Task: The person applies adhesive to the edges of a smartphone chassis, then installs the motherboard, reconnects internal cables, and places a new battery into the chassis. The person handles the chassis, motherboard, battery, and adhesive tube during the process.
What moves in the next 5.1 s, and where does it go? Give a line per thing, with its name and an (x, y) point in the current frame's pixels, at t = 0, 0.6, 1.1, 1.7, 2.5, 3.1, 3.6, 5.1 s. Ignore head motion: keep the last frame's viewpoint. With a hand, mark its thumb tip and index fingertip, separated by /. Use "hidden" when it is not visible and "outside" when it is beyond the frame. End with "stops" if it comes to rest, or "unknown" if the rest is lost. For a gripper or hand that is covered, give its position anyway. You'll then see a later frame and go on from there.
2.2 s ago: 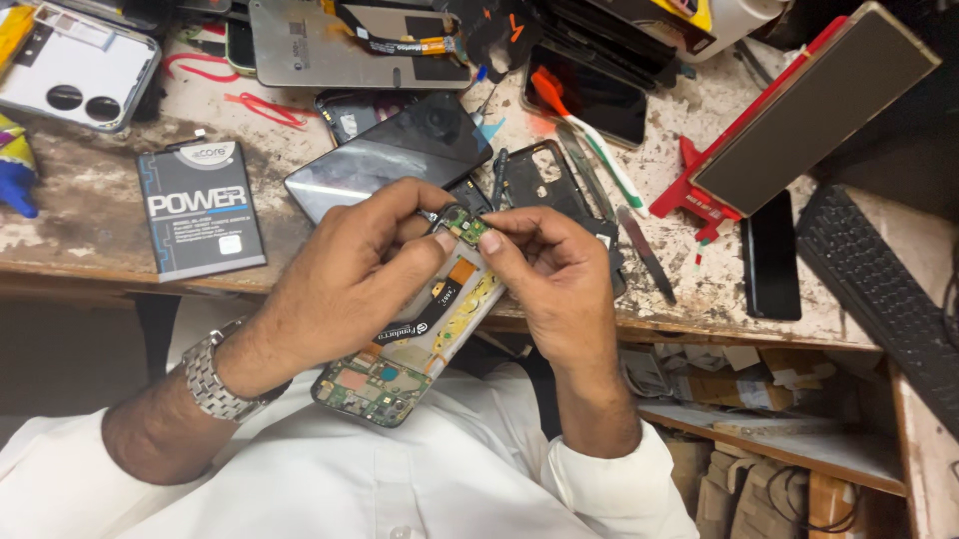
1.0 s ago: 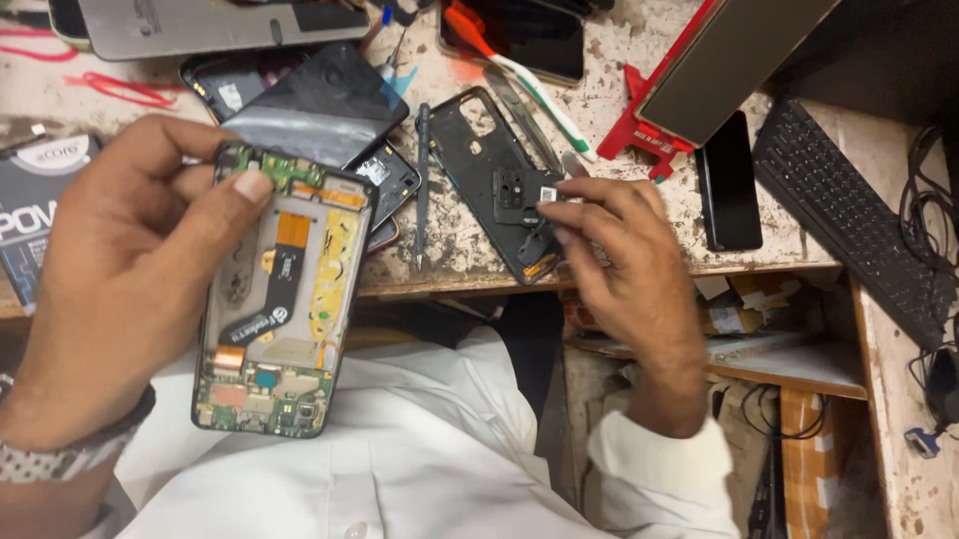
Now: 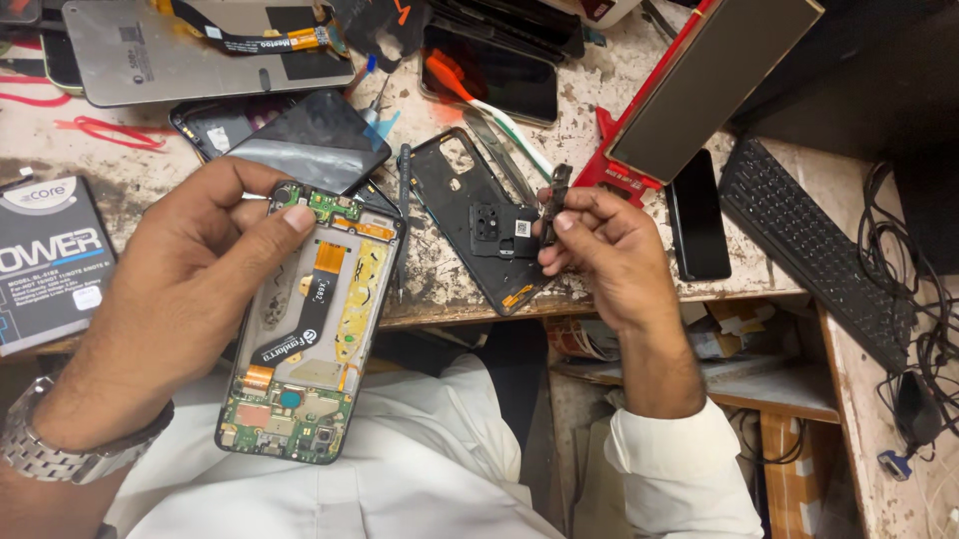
open smartphone chassis with green circuit boards: (312, 323) (347, 319) (352, 316) (359, 316) (365, 309) (357, 314) (352, 314) (339, 300)
small black plastic speaker cover: (554, 205) (600, 183) (551, 203) (500, 213) (387, 211) (379, 216) (370, 227) (285, 213)
left hand: (297, 221)/(305, 207) (339, 218)/(342, 205) (353, 226)/(355, 209) (364, 229)/(362, 212) (371, 230)/(364, 204) (352, 215)/(356, 206) (354, 235)/(347, 217) (321, 218)/(319, 197)
right hand: (566, 220)/(552, 202) (602, 183)/(599, 177) (556, 213)/(583, 173) (524, 202)/(542, 168) (436, 233)/(453, 204) (433, 237)/(447, 207) (428, 239)/(428, 220) (392, 249)/(417, 180)

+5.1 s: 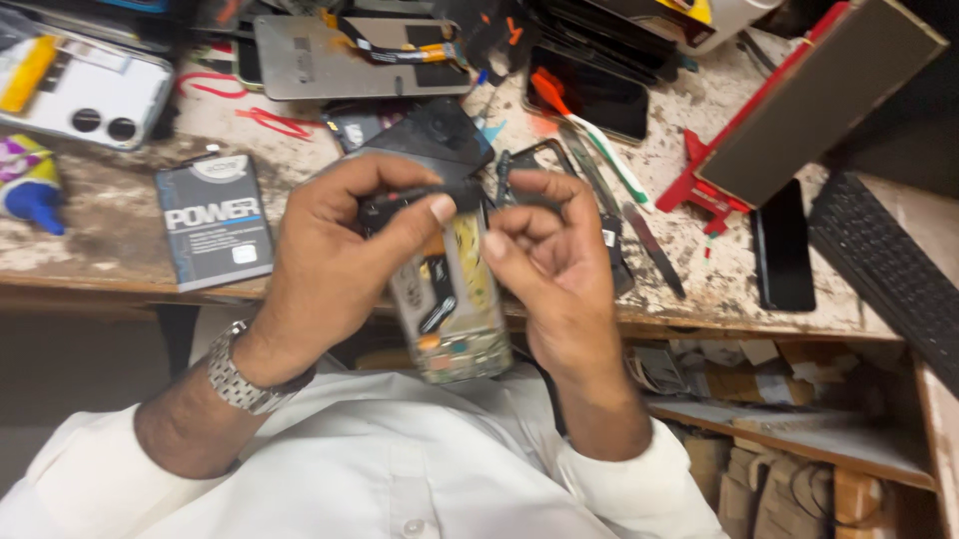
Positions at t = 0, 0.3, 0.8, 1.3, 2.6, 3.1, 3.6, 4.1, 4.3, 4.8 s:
open smartphone chassis with green circuit boards: (445, 284) (428, 240) (502, 242) (463, 191) (431, 267) (435, 266) stops
small black plastic speaker cover: (423, 201) (353, 151) (478, 356) (466, 313) (492, 353) (487, 355) (484, 349) stops
left hand: (441, 210)/(438, 192) (374, 161)/(364, 124) (451, 350)/(467, 290) (452, 313)/(456, 248) (415, 267)/(436, 222) (420, 270)/(442, 218) (424, 273)/(446, 224) (422, 270)/(442, 213) (419, 269)/(440, 214) (420, 269)/(440, 206)
right hand: (494, 244)/(521, 185) (499, 290)/(522, 201) (584, 160)/(638, 58) (473, 296)/(520, 198) (454, 240)/(461, 207) (454, 250)/(464, 221) (451, 239)/(470, 217) (484, 240)/(500, 231) (479, 241)/(479, 222) (451, 261)/(472, 220)

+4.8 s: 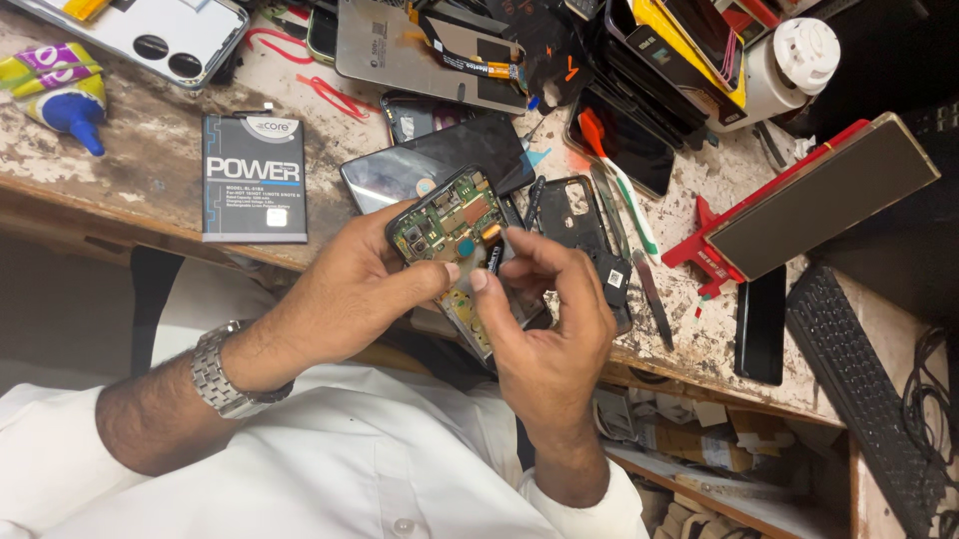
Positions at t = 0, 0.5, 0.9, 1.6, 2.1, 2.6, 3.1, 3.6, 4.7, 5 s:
left hand: (449, 274)/(479, 217) (448, 274)/(475, 223) (450, 273)/(476, 231) (452, 278)/(478, 229) (446, 269)/(468, 230) (451, 283)/(474, 243) (450, 285)/(475, 245) (457, 288)/(481, 246) (464, 299)/(490, 245) (464, 300)/(491, 254)
right hand: (482, 273)/(512, 238) (479, 262)/(504, 247) (516, 264)/(532, 248) (486, 263)/(508, 251) (488, 271)/(499, 244) (486, 269)/(500, 243) (480, 275)/(494, 243) (483, 278)/(499, 242) (499, 279)/(510, 251) (501, 278)/(514, 249)

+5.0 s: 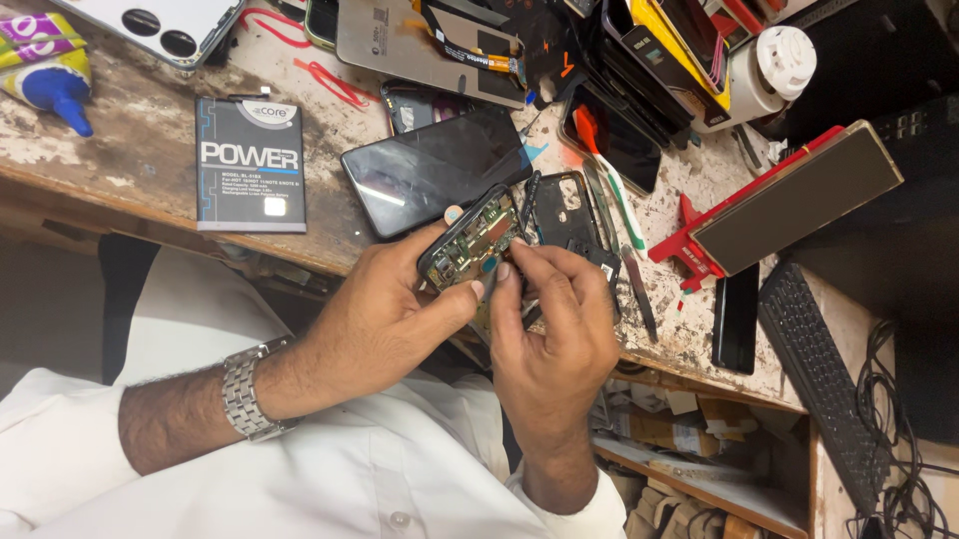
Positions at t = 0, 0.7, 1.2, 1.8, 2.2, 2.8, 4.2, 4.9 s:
open smartphone chassis with green circuit boards: (484, 274) (488, 276) (486, 277) (489, 278) (488, 278) (488, 279) (463, 240) (450, 248)
small black plastic speaker cover: hidden hidden hidden hidden hidden hidden (490, 342) (465, 350)
left hand: (471, 292)/(496, 246) (471, 297)/(490, 263) (475, 295)/(493, 260) (474, 297)/(496, 258) (475, 298)/(499, 258) (474, 306)/(505, 265) (476, 275)/(473, 185) (472, 258)/(470, 182)
right hand: (506, 270)/(520, 242) (512, 274)/(523, 250) (502, 281)/(519, 248) (510, 281)/(526, 250) (511, 281)/(522, 250) (510, 300)/(515, 256) (486, 278)/(497, 274) (466, 288)/(483, 275)

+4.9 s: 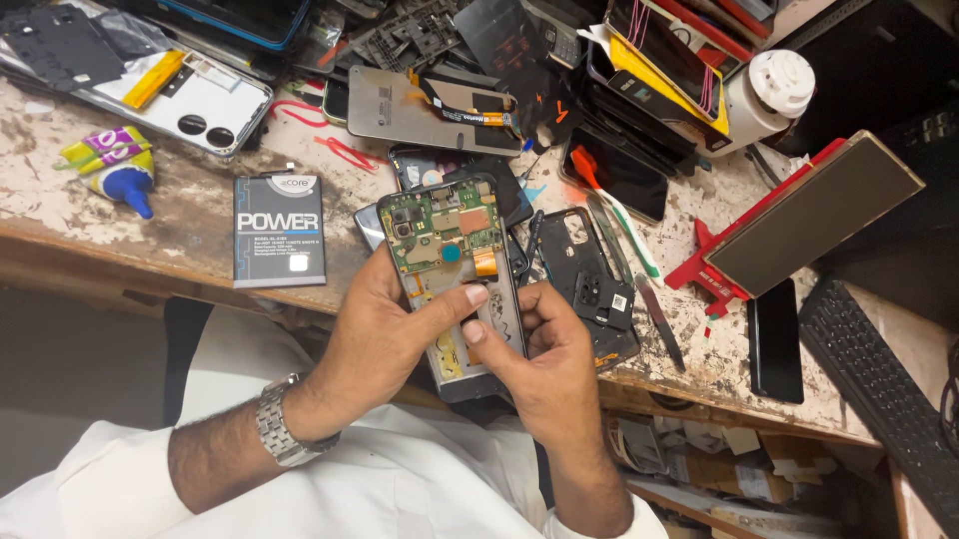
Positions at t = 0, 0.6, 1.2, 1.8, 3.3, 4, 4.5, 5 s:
open smartphone chassis with green circuit boards: (454, 289) (444, 297) (440, 304) (445, 300) outside (17, 217) (43, 222) (65, 220)
small black plastic speaker cover: (474, 386) (447, 399) (443, 406) (455, 417) (146, 308) (155, 324) (172, 324) (193, 311)
grey POWER phone battery: (272, 227) (272, 227) (272, 227) (272, 227) (272, 227) (262, 198) (264, 224) (288, 219)
left hand: (473, 297)/(467, 227) (468, 288)/(468, 247) (463, 287)/(456, 246) (460, 323)/(461, 254) outside (40, 227)/outside (55, 232)/outside (75, 227)/(18, 159)
right hand: (473, 326)/(489, 313) (452, 344)/(474, 333) (446, 348)/(470, 339) (460, 343)/(471, 325) (268, 341)/(268, 279) (258, 293)/(245, 236) (280, 296)/(274, 231) (298, 266)/(318, 222)

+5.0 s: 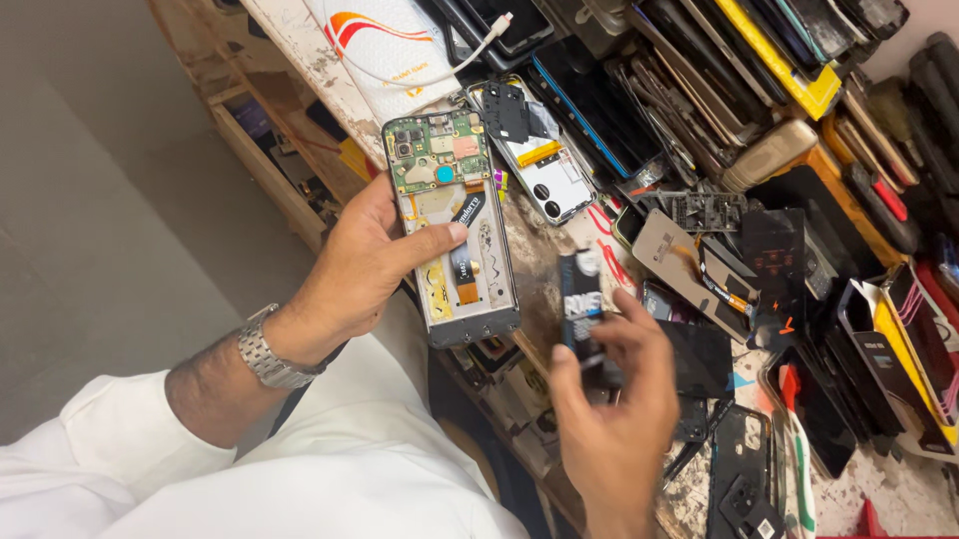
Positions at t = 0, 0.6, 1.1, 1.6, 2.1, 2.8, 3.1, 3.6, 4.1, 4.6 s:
open smartphone chassis with green circuit boards: (451, 228) (519, 291) (528, 310) (537, 312) (538, 314) (550, 330) (559, 366) (559, 377) (554, 374) (550, 369)
small black plastic speaker cover: (474, 328) (513, 397) (518, 405) (525, 413) (531, 422) (543, 430) (535, 443) (526, 453) (521, 456) (514, 449)
grey POWER phone battery: (583, 311) (544, 345) (543, 345) (548, 343) (546, 346) (551, 364) (547, 397) (546, 405) (542, 402) (535, 399)
left hand: (457, 237)/(455, 180) (514, 282)/(523, 245) (530, 327)/(536, 260) (533, 344)/(541, 275) (535, 332)/(548, 278) (536, 352)/(562, 294) (538, 389)/(569, 338) (539, 397)/(563, 355) (551, 380)/(576, 342) (553, 365)/(568, 339)
right hand: (563, 345)/(598, 325) (513, 411)/(527, 370) (515, 408)/(531, 366) (518, 405)/(535, 360) (553, 392)/(577, 354) (582, 401)/(603, 356) (599, 376)/(624, 334) (591, 361)/(615, 320) (582, 354)/(612, 308) (573, 369)/(612, 309)

